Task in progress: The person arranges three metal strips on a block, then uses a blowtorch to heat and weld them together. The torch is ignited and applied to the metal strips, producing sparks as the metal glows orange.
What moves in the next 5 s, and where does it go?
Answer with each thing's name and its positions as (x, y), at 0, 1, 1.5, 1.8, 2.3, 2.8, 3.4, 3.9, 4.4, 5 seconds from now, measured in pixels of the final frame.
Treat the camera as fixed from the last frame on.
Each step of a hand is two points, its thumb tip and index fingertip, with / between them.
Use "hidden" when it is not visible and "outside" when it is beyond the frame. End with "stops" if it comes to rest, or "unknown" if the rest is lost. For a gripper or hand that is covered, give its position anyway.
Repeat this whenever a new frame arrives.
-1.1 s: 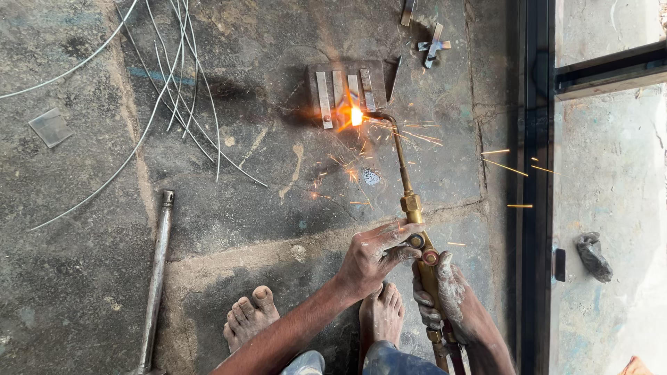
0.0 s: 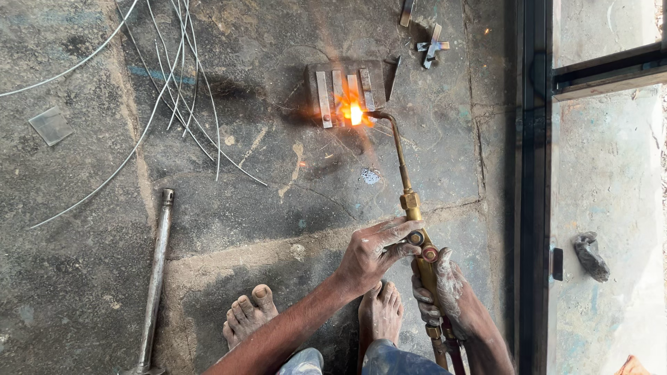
brass blowtorch: (412, 208) (412, 208) (412, 209) (412, 209) (414, 210) (422, 228) (440, 235) (437, 229) (411, 209) (410, 214)
left hand: (417, 256)/(420, 223) (417, 256)/(421, 222) (416, 258)/(419, 222) (417, 258)/(420, 223) (418, 260)/(422, 226) (428, 281)/(434, 250) (447, 295)/(457, 259) (443, 287)/(455, 251) (421, 260)/(420, 226) (432, 287)/(423, 232)
right hand: (445, 247)/(415, 274) (442, 251)/(417, 276) (438, 254)/(415, 272) (437, 259)/(417, 274) (442, 258)/(420, 274) (459, 272)/(425, 298) (492, 279)/(437, 296) (482, 265)/(435, 295) (453, 247)/(414, 274) (441, 271)/(424, 288)

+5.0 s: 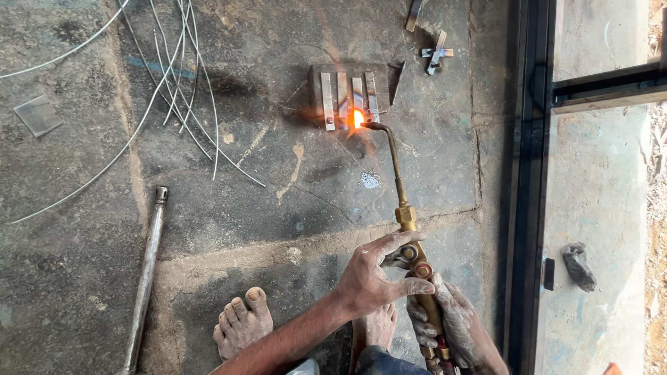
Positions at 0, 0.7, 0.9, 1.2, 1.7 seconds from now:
left hand: (429, 295)/(420, 239) (430, 287)/(422, 237) (430, 287)/(422, 239) (429, 285)/(421, 239) (427, 280)/(422, 241)

